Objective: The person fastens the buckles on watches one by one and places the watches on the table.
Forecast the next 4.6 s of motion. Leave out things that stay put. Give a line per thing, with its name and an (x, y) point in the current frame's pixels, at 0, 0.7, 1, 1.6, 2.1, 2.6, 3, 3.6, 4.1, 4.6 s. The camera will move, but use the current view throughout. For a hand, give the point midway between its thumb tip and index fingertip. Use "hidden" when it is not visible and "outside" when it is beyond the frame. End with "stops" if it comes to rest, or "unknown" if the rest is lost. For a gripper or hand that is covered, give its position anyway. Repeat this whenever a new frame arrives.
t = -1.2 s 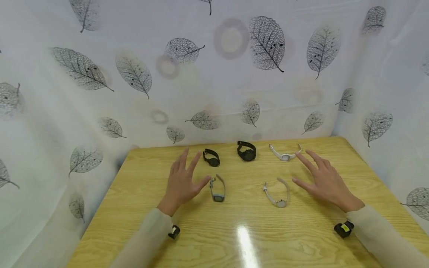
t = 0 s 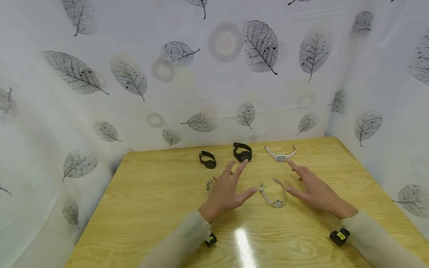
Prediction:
round-faced watch with pale strap: (277, 203) (277, 203) (277, 203) (277, 203) (277, 202) (275, 201) (274, 198) (270, 192) (266, 193) (265, 192)
left hand: (252, 175) (263, 178) (266, 179) (269, 180) (267, 183) (269, 184) (270, 182) (265, 176) (264, 174) (260, 172)
right hand: (288, 175) (284, 178) (282, 181) (281, 184) (280, 184) (280, 184) (280, 180) (279, 174) (278, 172) (278, 170)

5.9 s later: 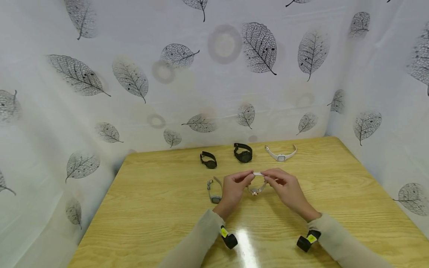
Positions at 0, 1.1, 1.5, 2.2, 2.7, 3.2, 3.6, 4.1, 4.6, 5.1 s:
round-faced watch with pale strap: (255, 189) (255, 188) (255, 187) (254, 187) (253, 188) (252, 188) (247, 184) stops
right hand: (264, 176) (261, 178) (260, 178) (258, 180) (255, 181) (256, 182) (258, 170) (243, 172) (244, 171) (254, 164)

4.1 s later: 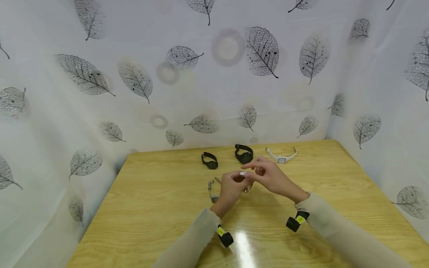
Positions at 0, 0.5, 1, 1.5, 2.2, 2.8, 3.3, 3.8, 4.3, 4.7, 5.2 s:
right hand: (244, 172) (245, 171) (255, 164) (258, 166) (257, 167) (258, 166) (257, 165) (257, 165) (255, 166) (254, 167) (252, 169)

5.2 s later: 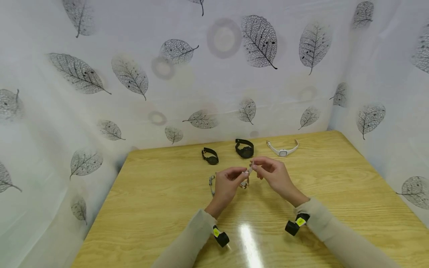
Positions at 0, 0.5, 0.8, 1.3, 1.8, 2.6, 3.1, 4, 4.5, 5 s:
round-faced watch with pale strap: (245, 181) (245, 179) (245, 180) (240, 178) (236, 180) (234, 182) (234, 180) (236, 180) stops
left hand: (248, 172) (247, 171) (247, 170) (241, 169) (238, 170) (238, 170) (237, 167) stops
right hand: (252, 165) (250, 164) (249, 164) (249, 164) (247, 169) (241, 170) (241, 168) stops

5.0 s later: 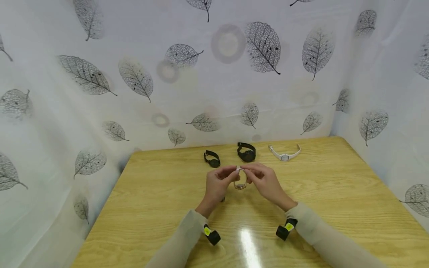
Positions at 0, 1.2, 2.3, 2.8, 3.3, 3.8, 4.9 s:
round-faced watch with pale strap: (240, 183) (245, 175) (259, 181) stops
left hand: (238, 170) (241, 172) (255, 177) (256, 180) (256, 180) (250, 173) (213, 171)
right hand: (243, 170) (251, 173) (263, 177) (263, 178) (262, 179) (260, 174) (237, 175)

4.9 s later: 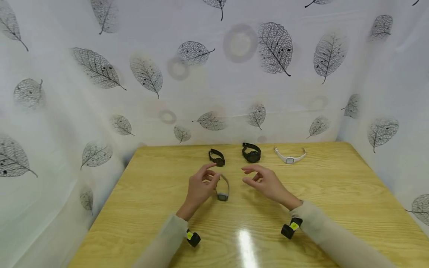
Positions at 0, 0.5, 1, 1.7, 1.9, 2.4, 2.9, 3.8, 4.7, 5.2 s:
gray watch with rectangular face: (222, 196) (222, 196) (222, 196) (223, 193) (223, 193) (224, 192) (227, 185) (234, 184) (232, 187) (230, 188)
left hand: (219, 170) (215, 173) (216, 177) (218, 184) (218, 184) (217, 184) (220, 174) (223, 172) (221, 170) (222, 176)
right hand: (242, 175) (229, 180) (225, 185) (225, 186) (225, 186) (226, 182) (228, 173) (236, 164) (233, 170) (232, 174)

